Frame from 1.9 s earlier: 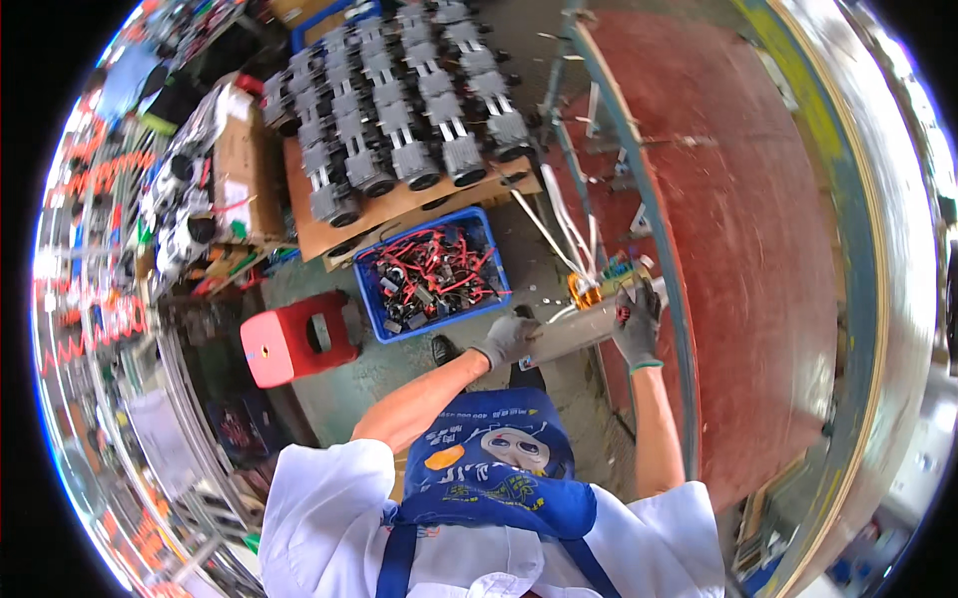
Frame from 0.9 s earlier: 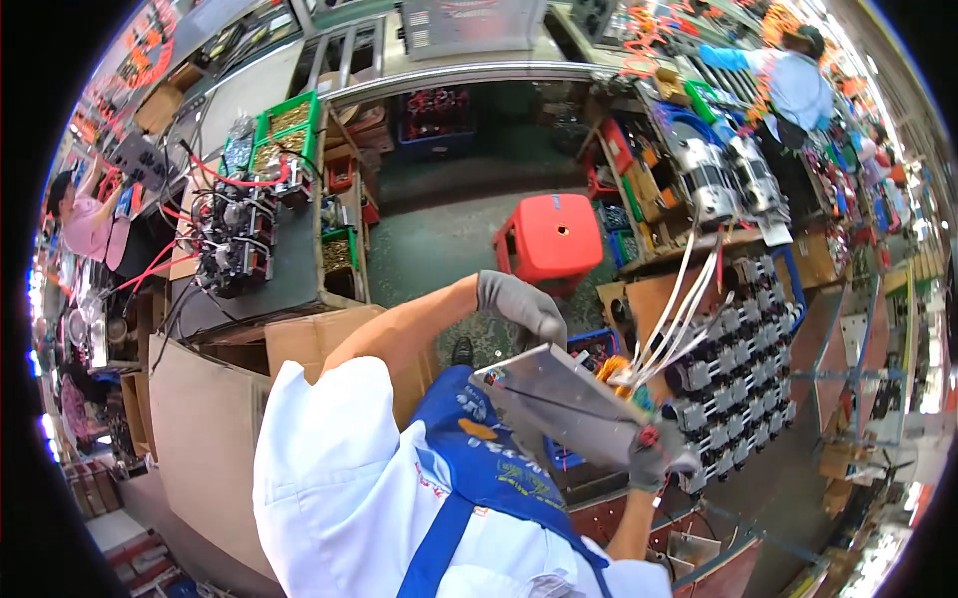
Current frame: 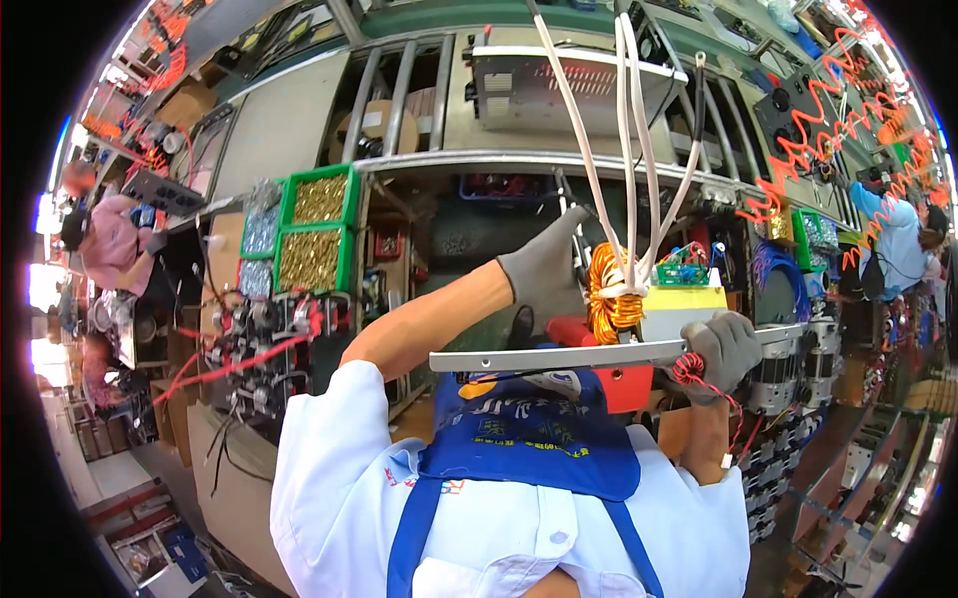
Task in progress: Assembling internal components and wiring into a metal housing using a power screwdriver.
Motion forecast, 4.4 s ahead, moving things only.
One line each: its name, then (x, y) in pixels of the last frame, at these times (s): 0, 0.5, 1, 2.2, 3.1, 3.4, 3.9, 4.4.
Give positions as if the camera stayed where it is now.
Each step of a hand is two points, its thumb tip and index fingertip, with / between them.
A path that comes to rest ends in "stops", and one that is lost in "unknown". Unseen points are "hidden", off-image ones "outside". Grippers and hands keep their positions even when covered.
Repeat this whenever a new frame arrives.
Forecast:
metal plate with copper coil and wires: (621, 341) (622, 71) outside (544, 77) (558, 106) (552, 109) (553, 93) (558, 74)
left hand: (585, 212)/(603, 236) (594, 15)/(605, 25) outside/(485, 1) (493, 65)/(488, 70) (481, 53)/(481, 70) (484, 73)/(480, 74) (460, 20)/(450, 23) (361, 210)/(358, 215)
right hand: (663, 344)/(690, 329) (658, 38)/(678, 27) outside (555, 32)/(572, 47) (547, 49)/(569, 66) (550, 58)/(563, 69) (531, 23)/(532, 31) (560, 63)/(560, 69)

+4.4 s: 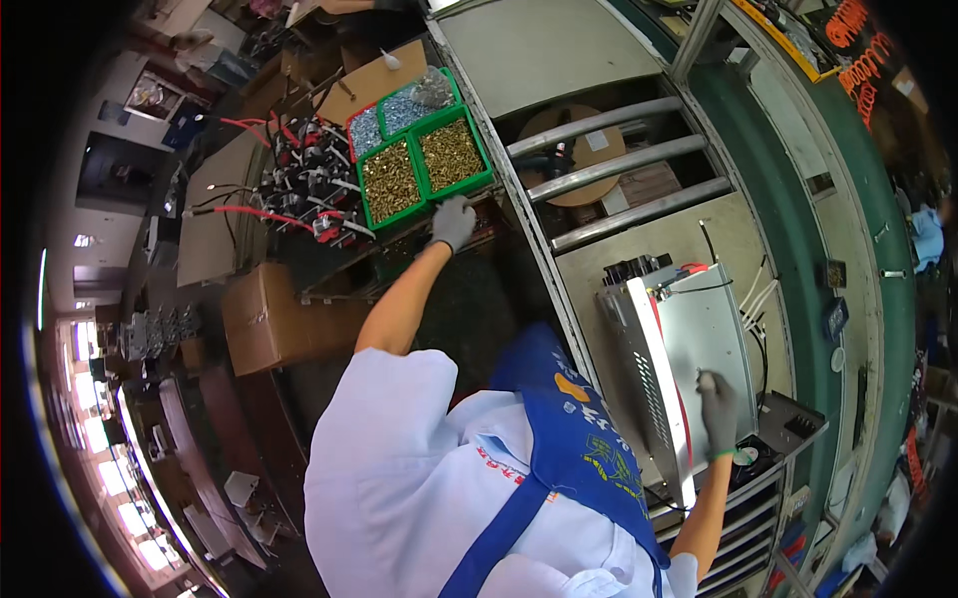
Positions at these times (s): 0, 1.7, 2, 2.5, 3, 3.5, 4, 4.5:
silver pneumatic screwdriver: hidden hidden hidden hidden (686, 537) (728, 498) (737, 499) (731, 506)
left hand: (469, 205)/(467, 201) (448, 139)/(449, 142) (474, 107)/(481, 115) (720, 328)/(709, 332) (762, 438)/(759, 441) (771, 440)/(761, 449) (785, 460)/(781, 457) (778, 466)/(767, 462)
right hand: (704, 376)/(702, 372) (616, 474)/(626, 471) (612, 519)/(614, 522) (577, 508)/(574, 509) (661, 560)/(668, 550) (707, 521)/(718, 514) (722, 519)/(723, 509) (718, 521)/(723, 519)

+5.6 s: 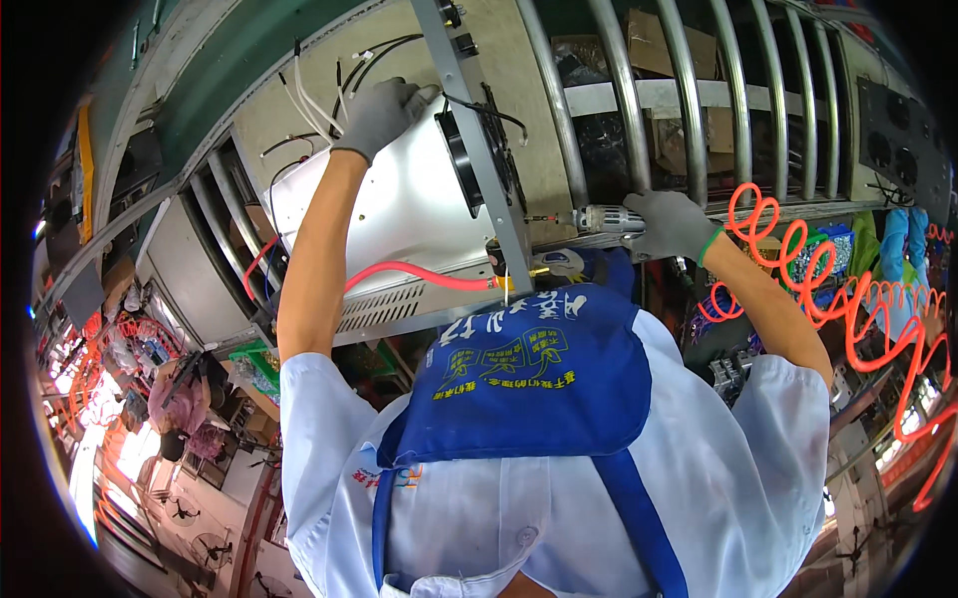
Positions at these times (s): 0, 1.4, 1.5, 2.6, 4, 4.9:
silver pneumatic screwdriver: (606, 220) (575, 137) (562, 134) (585, 106) (574, 92) (465, 315)
left hand: (424, 91)/(411, 100) (381, 106)/(412, 105) (378, 106)/(409, 107) (406, 82)/(413, 81) (436, 89)/(425, 94) (349, 302)/(376, 288)
right hand: (633, 242)/(634, 208) (585, 184)/(604, 146) (578, 186)/(598, 147) (615, 134)/(620, 104) (603, 107)/(600, 74) (468, 359)/(488, 327)

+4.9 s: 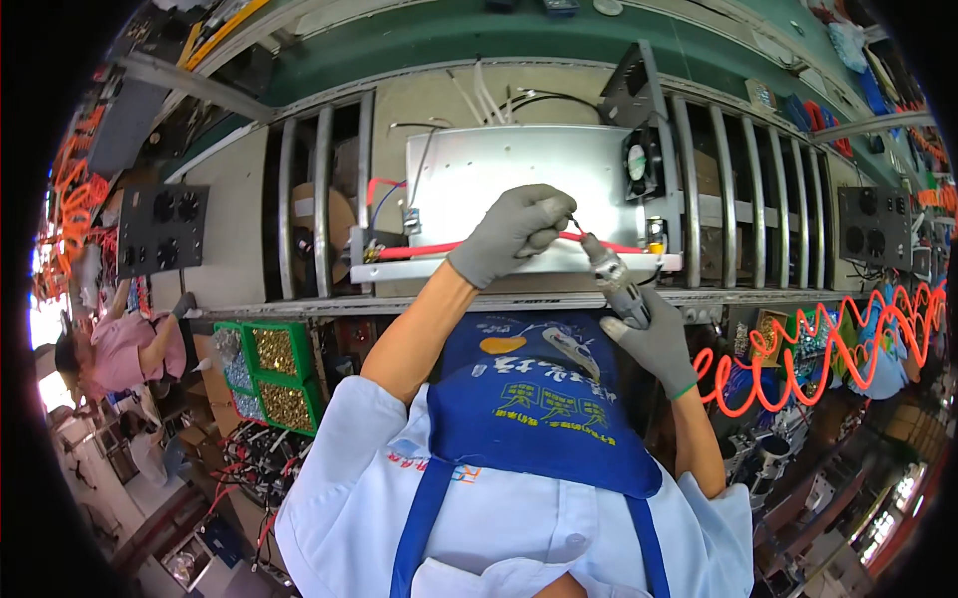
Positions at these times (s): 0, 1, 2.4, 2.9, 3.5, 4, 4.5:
silver pneumatic screwdriver: (614, 281) (481, 342) (439, 330) (486, 362) (528, 371) (534, 360) (533, 329)
left hand: (563, 202)/(572, 213) (369, 240)/(373, 249) (423, 196)/(436, 201) (372, 260)/(384, 262) (510, 282)/(517, 296) (523, 281)/(533, 292) (523, 269)/(527, 274)
right hand: (607, 325)/(626, 301) (471, 368)/(493, 359) (420, 346)/(437, 347) (464, 382)/(484, 380) (514, 400)/(532, 392) (520, 387)/(533, 382) (518, 348)/(530, 350)

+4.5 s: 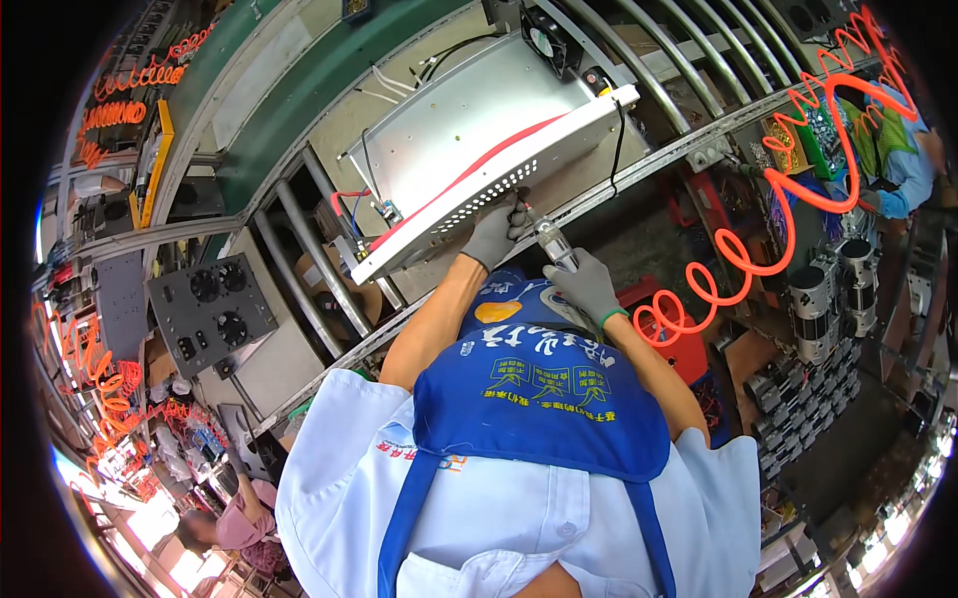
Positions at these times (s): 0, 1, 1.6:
silver pneumatic screwdriver: (555, 247) (592, 255) (632, 224)
left hand: (516, 201)/(523, 203) (542, 191)/(553, 205) (594, 165)/(592, 182)
right hand: (551, 271)/(566, 268) (586, 285)/(606, 278) (633, 251)/(645, 247)

